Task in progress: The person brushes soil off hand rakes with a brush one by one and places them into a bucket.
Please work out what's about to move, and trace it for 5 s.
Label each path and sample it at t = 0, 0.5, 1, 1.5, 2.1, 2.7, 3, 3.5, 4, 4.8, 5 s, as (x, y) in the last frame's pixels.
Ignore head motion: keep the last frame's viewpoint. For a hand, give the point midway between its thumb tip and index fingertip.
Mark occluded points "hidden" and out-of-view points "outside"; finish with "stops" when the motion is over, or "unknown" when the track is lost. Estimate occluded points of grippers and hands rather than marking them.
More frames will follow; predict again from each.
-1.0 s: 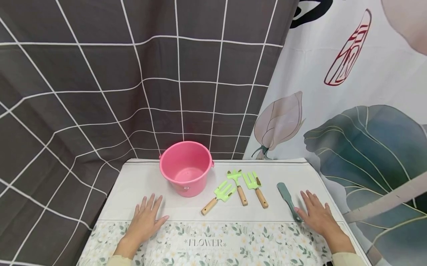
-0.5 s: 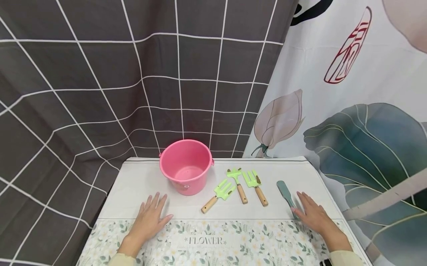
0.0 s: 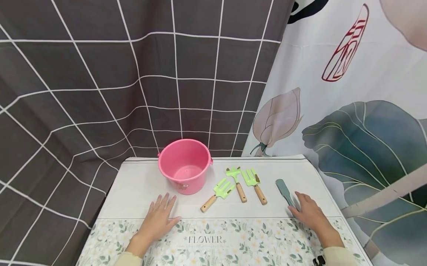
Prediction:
gray-green brush: (287, 196) (287, 196) (287, 196) (287, 196) (287, 197) (286, 197) (282, 197) (278, 203) (276, 202) (271, 198) (269, 197)
left hand: (180, 207) (190, 209) (200, 211) (206, 212) (210, 210) (215, 204) (216, 201) (214, 202) (213, 203) (216, 204) (217, 206)
right hand: (297, 201) (294, 200) (294, 200) (295, 201) (295, 201) (294, 202) (289, 202) (286, 207) (283, 208) (279, 204) (278, 203)

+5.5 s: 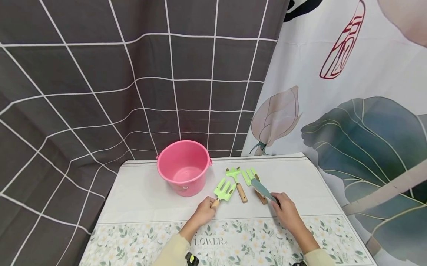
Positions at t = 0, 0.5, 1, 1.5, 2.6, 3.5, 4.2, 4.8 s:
green hand rake with wooden handle: (222, 197) (227, 196) (229, 192) (230, 188) stops
gray-green brush: (266, 194) (261, 191) (252, 191) (248, 190) (253, 180) (254, 182) (251, 186) (250, 182)
left hand: (220, 206) (226, 206) (230, 202) (232, 199) stops
right hand: (275, 198) (268, 196) (260, 194) (255, 193) (260, 183) (262, 184) (259, 188) (258, 186)

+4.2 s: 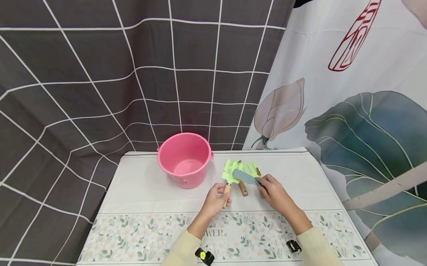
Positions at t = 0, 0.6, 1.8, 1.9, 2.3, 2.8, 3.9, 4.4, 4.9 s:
gray-green brush: (252, 180) (252, 177) (249, 182) (250, 182) (252, 177) (255, 174) (251, 183) (255, 177) (259, 174)
right hand: (260, 183) (259, 180) (257, 185) (257, 184) (260, 181) (262, 176) (259, 185) (263, 180) (268, 178)

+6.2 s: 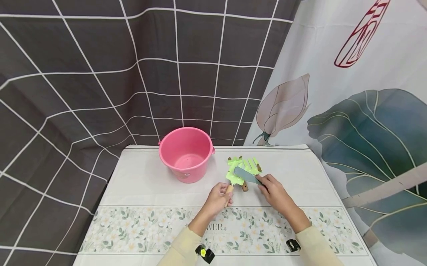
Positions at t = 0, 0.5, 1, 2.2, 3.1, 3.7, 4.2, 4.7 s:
right hand: (261, 182) (268, 179) (256, 182) (257, 176) (259, 174) (254, 181) (252, 181) (255, 175)

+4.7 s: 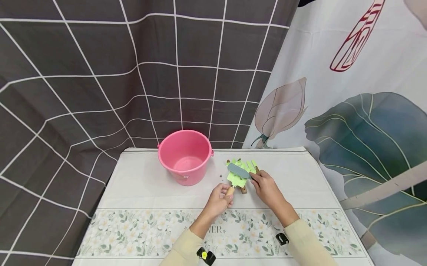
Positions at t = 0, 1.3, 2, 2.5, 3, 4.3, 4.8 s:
gray-green brush: (247, 175) (262, 171) (261, 178) (258, 179) (257, 180) (252, 183) (254, 177)
right hand: (254, 177) (271, 176) (269, 183) (266, 184) (265, 184) (260, 185) (262, 180)

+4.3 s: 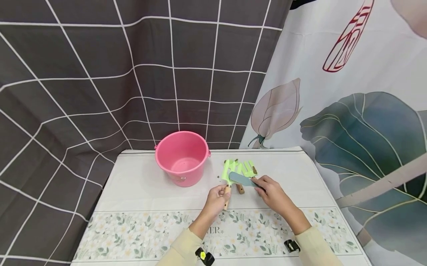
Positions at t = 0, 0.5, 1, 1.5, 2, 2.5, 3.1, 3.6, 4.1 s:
gray-green brush: (249, 183) (251, 177) (248, 181) (250, 178) (252, 173) (250, 180) (253, 171) (248, 179) (252, 173)
right hand: (257, 184) (258, 180) (256, 183) (257, 180) (259, 177) (258, 183) (262, 174) (256, 182) (259, 176)

